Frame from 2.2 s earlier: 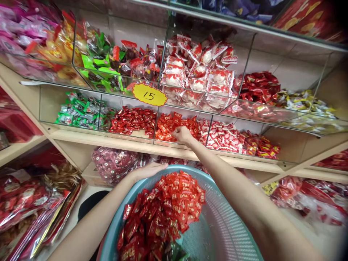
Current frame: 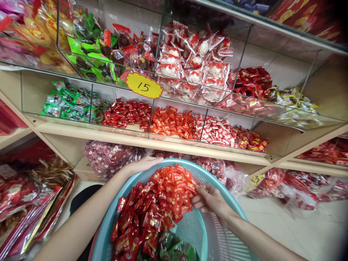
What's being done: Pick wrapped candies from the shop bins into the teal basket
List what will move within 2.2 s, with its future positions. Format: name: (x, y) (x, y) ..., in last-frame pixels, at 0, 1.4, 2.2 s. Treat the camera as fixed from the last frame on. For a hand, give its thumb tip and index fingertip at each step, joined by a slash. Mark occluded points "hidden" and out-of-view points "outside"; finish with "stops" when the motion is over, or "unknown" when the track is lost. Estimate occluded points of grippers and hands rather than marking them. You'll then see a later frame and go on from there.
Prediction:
orange-red wrapped candy: hidden (166, 129) (192, 218)
right hand: (196, 185)/(198, 191) (166, 128)/(169, 131) (197, 216)/(203, 224)

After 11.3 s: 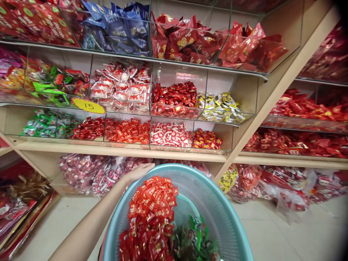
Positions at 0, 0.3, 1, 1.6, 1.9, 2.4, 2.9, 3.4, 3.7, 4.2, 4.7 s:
left hand: (155, 166)/(157, 169) (165, 165)/(165, 175) (166, 167)/(164, 177) (166, 167)/(164, 177) (166, 167)/(163, 177) (166, 167)/(162, 177) (165, 168)/(162, 178) (164, 166)/(164, 176) (155, 171)/(157, 179) (139, 194)/(142, 188) (139, 196)/(140, 188)

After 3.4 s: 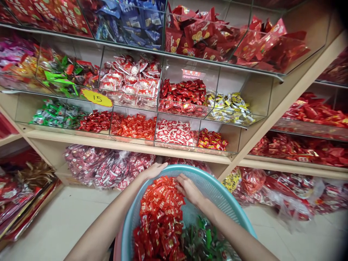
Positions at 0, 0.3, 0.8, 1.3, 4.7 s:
left hand: (168, 163)/(167, 173) (159, 167)/(161, 176) (143, 188)/(145, 183) (142, 190)/(143, 183) (157, 152)/(149, 160)
right hand: (177, 185)/(175, 184) (176, 176)/(178, 179) (175, 178)/(172, 176) (173, 180)/(172, 174) (224, 185)/(221, 178)

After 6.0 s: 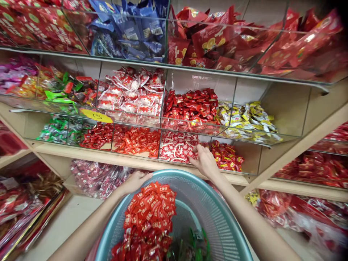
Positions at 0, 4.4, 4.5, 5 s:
left hand: (152, 175)/(143, 185) (163, 170)/(157, 176) stops
right hand: (192, 155)/(194, 153) (225, 240)/(230, 211) (199, 219)/(198, 205) (174, 206)/(175, 202)

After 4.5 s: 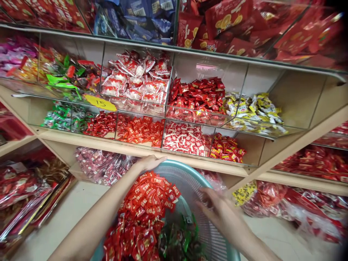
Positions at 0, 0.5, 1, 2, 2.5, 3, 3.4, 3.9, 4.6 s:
red and white wrapped candy: hidden hidden hidden hidden hidden hidden (195, 140) (188, 194) (189, 199)
right hand: (199, 203)/(198, 192) (175, 192)/(176, 189) (166, 185)/(168, 181) (175, 199)/(176, 195) (182, 161)/(185, 162) (186, 151)/(187, 148) (194, 142)/(193, 144) (189, 186)/(189, 191) (179, 166)/(181, 168)

